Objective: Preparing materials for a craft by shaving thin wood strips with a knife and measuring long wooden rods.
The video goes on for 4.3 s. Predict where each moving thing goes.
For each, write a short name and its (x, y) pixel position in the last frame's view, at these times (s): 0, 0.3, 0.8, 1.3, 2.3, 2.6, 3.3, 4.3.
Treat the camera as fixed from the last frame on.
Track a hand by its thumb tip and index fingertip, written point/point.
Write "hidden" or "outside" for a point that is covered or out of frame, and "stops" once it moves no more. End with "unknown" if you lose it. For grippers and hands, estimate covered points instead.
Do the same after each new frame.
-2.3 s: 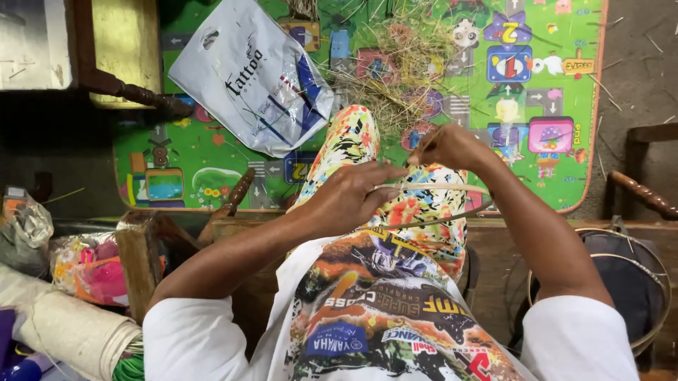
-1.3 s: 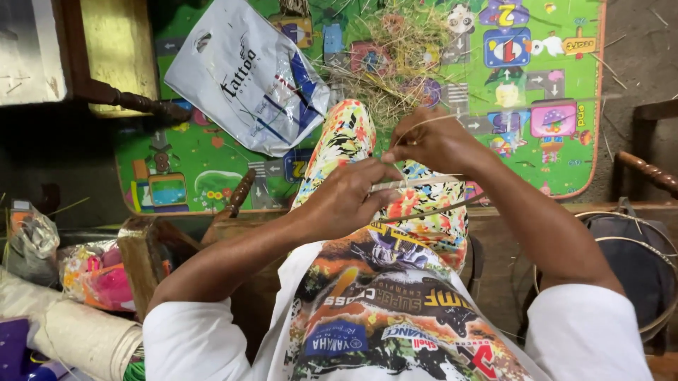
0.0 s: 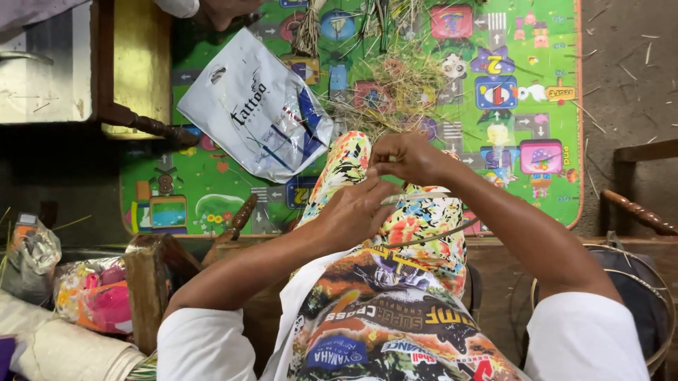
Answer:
thin wooden hoop: (394, 220) (381, 212) (380, 211) (375, 213) (378, 212) (374, 209) (368, 215) (376, 212)
left hand: (392, 208)/(397, 191) (380, 189)/(382, 193) (380, 183)/(375, 186) (372, 173)/(378, 177) (323, 164)/(322, 152) (353, 180)/(359, 178) (352, 192)/(348, 193) (348, 170)/(341, 178)
right hand: (371, 174)/(375, 171) (378, 171)/(378, 168) (378, 172)/(388, 178) (387, 164)/(389, 172) (375, 171)/(384, 175) (376, 170)/(385, 171) (367, 187)/(364, 175) (362, 180)/(369, 186)

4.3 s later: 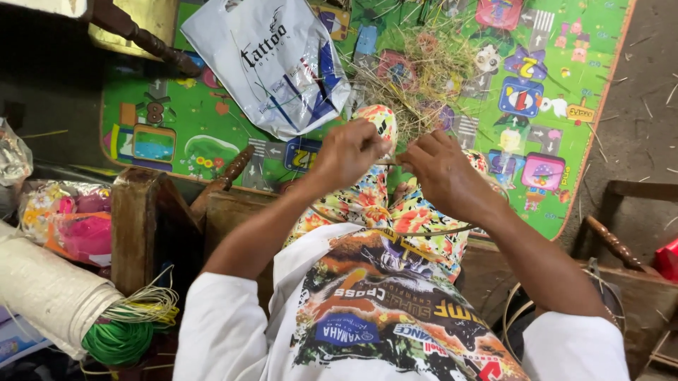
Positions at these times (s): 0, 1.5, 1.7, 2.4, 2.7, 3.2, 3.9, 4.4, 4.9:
thin wooden hoop: (405, 199) (415, 201) (417, 199) (407, 198) (407, 194) (405, 187) stops
left hand: (384, 146)/(374, 154) (378, 155)/(376, 140) (390, 183)/(404, 181) (367, 169)/(363, 177) (369, 152)/(370, 151) (380, 150)/(373, 151) (385, 151)/(376, 156) (401, 171)/(398, 175) (401, 184)/(399, 183)
right hand: (401, 162)/(404, 170) (403, 169)/(405, 173) (403, 168)/(410, 176) (380, 185)/(381, 190) (375, 172)/(372, 179) (379, 205)/(379, 208) (383, 173)/(381, 175) (436, 183)/(464, 176) (452, 143)/(444, 149)

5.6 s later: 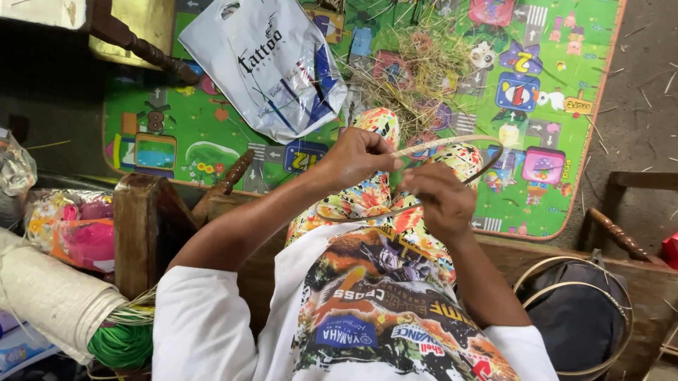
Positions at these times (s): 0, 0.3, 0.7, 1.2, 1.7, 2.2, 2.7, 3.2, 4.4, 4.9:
left hand: (396, 161)/(395, 161) (390, 152)/(393, 158) (399, 169)/(399, 169) (401, 169)/(397, 166) (392, 167)/(397, 163) (387, 170)/(394, 161) (382, 168)/(396, 162) (395, 164)/(399, 159) stops
right hand: (410, 181)/(404, 186) (430, 148)/(425, 146) (434, 135)/(425, 136) (413, 148)/(418, 156) (409, 156)/(419, 163) (410, 151)/(417, 153) (418, 146)/(424, 148) (415, 151)/(423, 154) (395, 174)/(398, 170) (400, 155)/(405, 161)

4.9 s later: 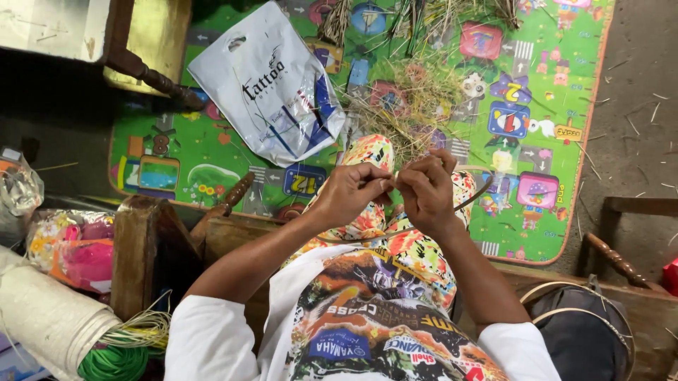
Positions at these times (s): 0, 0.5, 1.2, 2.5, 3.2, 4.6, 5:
thin wooden hoop: (403, 204) (402, 206) (398, 208) (416, 194) (428, 141) (432, 119) (436, 128)
left hand: (389, 183)/(393, 178) (386, 182)/(386, 177) (389, 179)/(386, 173) (397, 187)/(399, 149) (344, 102)/(349, 106) (335, 119)/(345, 115) (375, 103)/(373, 102)
right hand: (394, 177)/(399, 182) (393, 169)/(397, 174) (390, 190)/(418, 181) (445, 164)/(470, 160) (525, 166)/(503, 164) (468, 180)/(487, 165) (470, 184)/(486, 169)

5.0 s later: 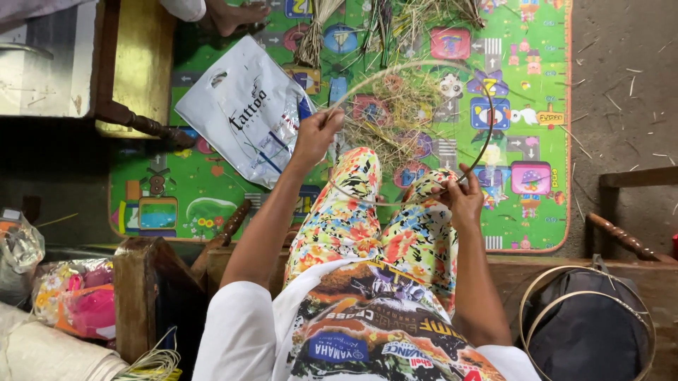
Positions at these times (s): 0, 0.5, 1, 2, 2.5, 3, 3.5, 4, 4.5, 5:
thin wooden hoop: (409, 132) (380, 134) (412, 192) (418, 185) (416, 196) (416, 197) (419, 193) (417, 196) (414, 162) (475, 203)
dark-bladed knife: hidden hidden (458, 303) (480, 277) (469, 251) (459, 235) (475, 241) (511, 238) (456, 297) (476, 296)
left hand: (345, 118)/(344, 117) (382, 114)/(361, 137) (418, 155)/(400, 166) (454, 150)/(441, 156) (452, 169)/(446, 170) (457, 157)/(451, 155) (449, 182)/(437, 178) (407, 135)/(385, 110) (403, 170)/(411, 169) (410, 147)/(416, 163)
right hand: (453, 181)/(466, 164) (478, 247)/(499, 243) (462, 294)/(476, 296) (498, 247)/(494, 248) (474, 210)/(471, 204) (444, 187)/(442, 171) (452, 179)/(444, 168) (526, 194)/(526, 192) (467, 277)/(470, 276) (543, 255)/(503, 227)

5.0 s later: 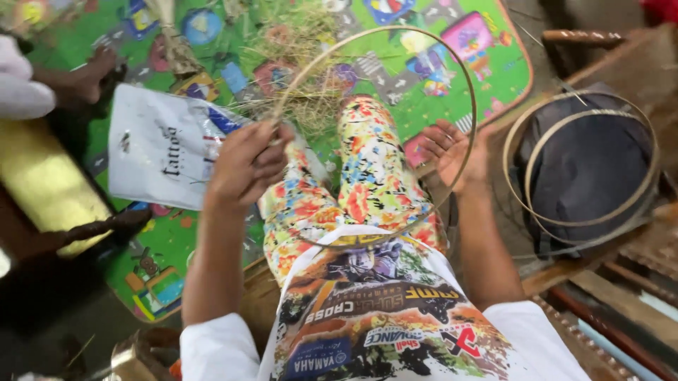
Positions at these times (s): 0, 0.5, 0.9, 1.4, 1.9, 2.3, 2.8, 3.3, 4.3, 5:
thin wooden hoop: (371, 135) (385, 92) (372, 132) (357, 116) (344, 124) (348, 93) (311, 64) (315, 44) (552, 91) (561, 169)
left hand: (267, 126)/(287, 135) (287, 113)/(302, 110) (279, 117)/(292, 119) (237, 107)/(246, 135) (238, 123)/(241, 143) (238, 133)/(263, 138) (216, 124)/(241, 121) (216, 118)/(242, 121) (288, 174)/(268, 163) (308, 186)/(282, 160)
right hand: (492, 126)/(440, 123) (466, 126)/(449, 145) (458, 107)/(462, 99) (452, 33)/(449, 64) (432, 75)/(455, 93) (461, 54)/(456, 94) (423, 69)/(406, 101) (435, 74)/(410, 105) (515, 167)/(543, 157) (530, 169)/(550, 166)

